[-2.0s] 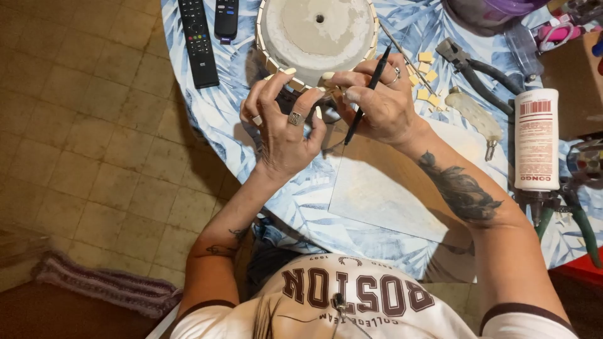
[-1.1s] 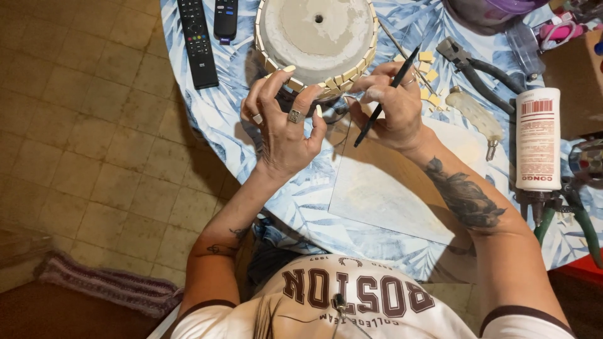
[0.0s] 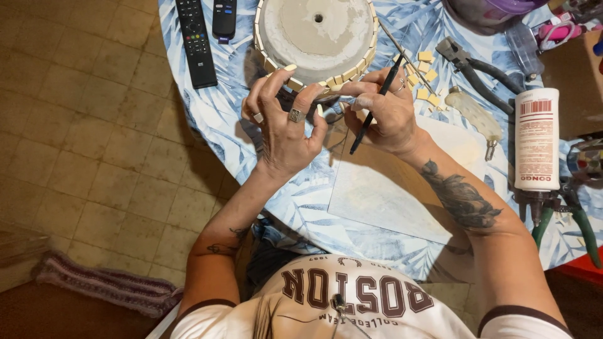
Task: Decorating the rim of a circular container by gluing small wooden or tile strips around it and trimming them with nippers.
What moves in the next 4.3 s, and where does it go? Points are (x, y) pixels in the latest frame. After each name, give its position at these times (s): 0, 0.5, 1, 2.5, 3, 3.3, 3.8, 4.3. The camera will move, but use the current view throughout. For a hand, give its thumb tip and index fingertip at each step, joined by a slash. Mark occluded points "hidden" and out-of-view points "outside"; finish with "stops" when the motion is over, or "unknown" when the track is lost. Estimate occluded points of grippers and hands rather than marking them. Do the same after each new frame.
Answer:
black pen: (377, 104) (382, 108) (388, 115) (376, 95) (360, 90) stops
left hand: (315, 109)/(321, 88) (316, 108)/(322, 88) (315, 109)/(320, 87) (317, 114)/(319, 95) (312, 116)/(311, 99) (310, 116)/(313, 99) (310, 119)/(312, 100) (311, 117)/(302, 99)
right hand: (348, 99)/(352, 114) (349, 110)/(359, 118) (388, 132)/(360, 101) (350, 86)/(348, 75) (337, 79)/(336, 76) (329, 83)/(332, 79) (327, 79)/(342, 77) (331, 85)/(340, 83)

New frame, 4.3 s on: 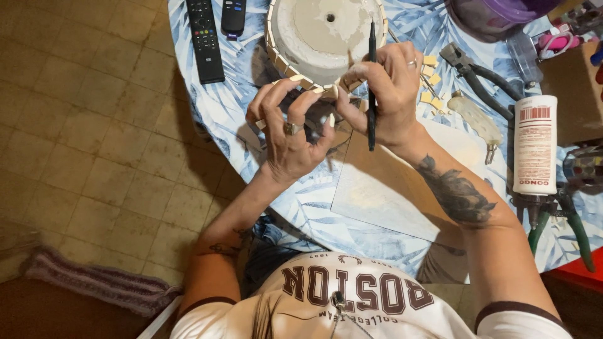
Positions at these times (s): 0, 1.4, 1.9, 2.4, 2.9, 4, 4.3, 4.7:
black pen: (372, 86) (411, 127) stops
green-handled tile nippers: (554, 212) (554, 212) (554, 212) (569, 217) hidden (468, 141) stops
white glue bottle: (535, 146) (557, 140) stops
small yellow tile piece: (344, 85) (420, 136) (449, 136) (436, 129) stops
left hand: (323, 113)/(315, 94) (417, 140)/(423, 136) (446, 140)/(448, 138) (429, 129)/(435, 123) (427, 129)/(431, 124) (422, 132)/(432, 127) stops
right hand: (343, 82)/(352, 80) (526, 144)/(540, 132) (576, 180)/(594, 182) (540, 239)/(590, 228) unknown

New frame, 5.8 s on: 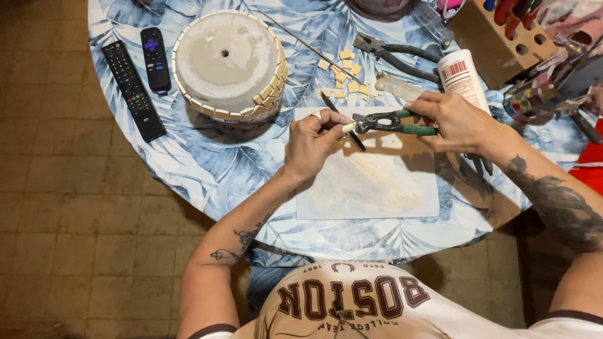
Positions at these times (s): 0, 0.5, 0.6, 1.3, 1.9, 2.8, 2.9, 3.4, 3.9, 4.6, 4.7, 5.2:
black pen: (342, 121) (342, 121) (342, 121) (342, 121) (342, 121) (340, 118) (341, 117) (352, 92) stops
green-handled tile nippers: (391, 121) (390, 124) (390, 123) (526, 154) (526, 171) stops
small yellow tile piece: (353, 123) (353, 125) (353, 124) (353, 127) (340, 128) (330, 130) (329, 130) (329, 132) (338, 136) (339, 135) (340, 131) (350, 135)
left hand: (343, 127)/(349, 126) (343, 128)/(349, 125) (343, 128)/(349, 126) (343, 132)/(358, 119) (336, 134)/(341, 122) (327, 136)/(328, 123) (328, 137)/(328, 123) (329, 139)/(317, 125) (333, 141)/(334, 128) (336, 140)/(333, 128) (336, 140)/(334, 129) (341, 131)/(350, 147)
right hand: (423, 133)/(407, 108) (418, 131)/(406, 114) (417, 131)/(405, 114) (498, 176)/(542, 164) (402, 142)/(404, 134) (341, 127)/(351, 120) (343, 125)/(353, 121) (336, 112)/(339, 125) (340, 125)/(345, 145) (339, 129)/(344, 144) (341, 128)/(344, 140) (354, 132)/(359, 143)

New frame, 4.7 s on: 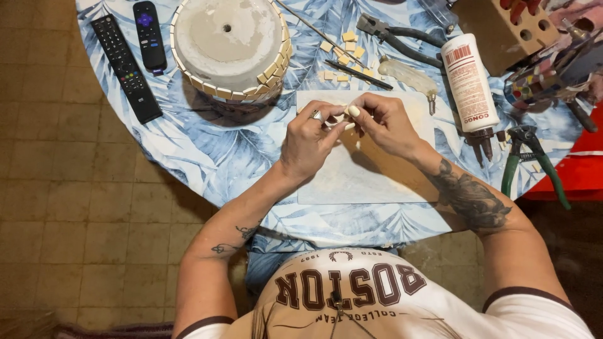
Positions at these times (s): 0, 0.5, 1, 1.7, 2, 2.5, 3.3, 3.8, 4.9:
green-handled tile nippers: (526, 155) (526, 155) (526, 155) (536, 151) (534, 150) (590, 159) (500, 146) (455, 151) (400, 127)
small yellow tile piece: (348, 112) (358, 117) (387, 138) (371, 105) (372, 107) (372, 107) (379, 111) (375, 108) (367, 107)
left hand: (344, 121)/(343, 109) (350, 111)/(358, 129) (389, 138)/(388, 151) (368, 105)/(359, 125) (369, 108)/(359, 126) (369, 106)/(356, 123) (375, 111)/(361, 128) (371, 108)/(357, 125) (359, 107)/(358, 122)
right hand: (349, 109)/(351, 122) (362, 113)/(367, 125) (389, 130)/(390, 145) (514, 158)/(530, 170) (513, 159)/(526, 168) (600, 186)/(580, 200) (499, 170)/(513, 169) (458, 168)/(451, 153) (418, 143)/(416, 126)

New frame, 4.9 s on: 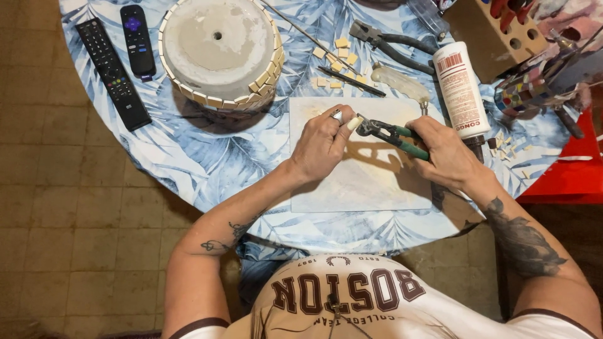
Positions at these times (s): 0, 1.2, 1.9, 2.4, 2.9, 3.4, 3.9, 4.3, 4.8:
green-handled tile nippers: (392, 137) (388, 134) (386, 135) (386, 135) (387, 136) (387, 137) (385, 139) (456, 132) (521, 156)
small yellow tile piece: (359, 119) (353, 119) (351, 120) (351, 121) (352, 122) (351, 124) (350, 126) (348, 124) (340, 130)
left hand: (351, 118)/(350, 133) (342, 118)/(343, 134) (341, 117)/(342, 133) (341, 118)/(341, 134) (344, 120)/(343, 136) (342, 122)/(342, 139) (341, 123)/(341, 139) (347, 123)/(335, 139) (335, 131)/(328, 150)
right hand: (410, 152)/(407, 135) (404, 148)/(399, 131) (403, 148)/(397, 131) (403, 148)/(395, 132) (401, 149)/(394, 131) (403, 149)/(395, 132) (401, 152)/(397, 141) (452, 149)/(464, 138) (498, 161)/(524, 162)

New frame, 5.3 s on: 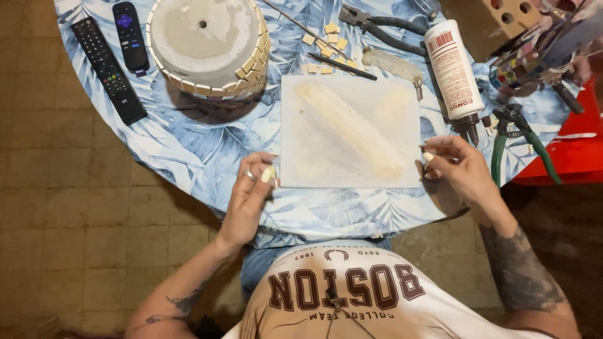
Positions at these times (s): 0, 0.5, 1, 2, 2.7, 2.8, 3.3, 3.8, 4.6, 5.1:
pale gray sandpaper sheet: (351, 132) (363, 105) (347, 127) (342, 130) stops
left hand: (267, 174)/(272, 189) (272, 117)/(280, 129) (278, 181)/(282, 190) (347, 143)/(345, 126) (347, 135)/(348, 123) (346, 135)/(347, 125) (342, 171)/(338, 152) (346, 196)/(344, 171) (351, 210)/(346, 173) (352, 210)/(347, 171)
right hand: (430, 159)/(431, 141) (455, 115)/(456, 99) (425, 158)/(430, 140) (367, 121)/(355, 136) (356, 124)/(343, 141) (355, 126)/(346, 142) (350, 135)/(358, 147) (350, 142)/(358, 144) (318, 113)/(326, 115) (373, 164)/(382, 167)

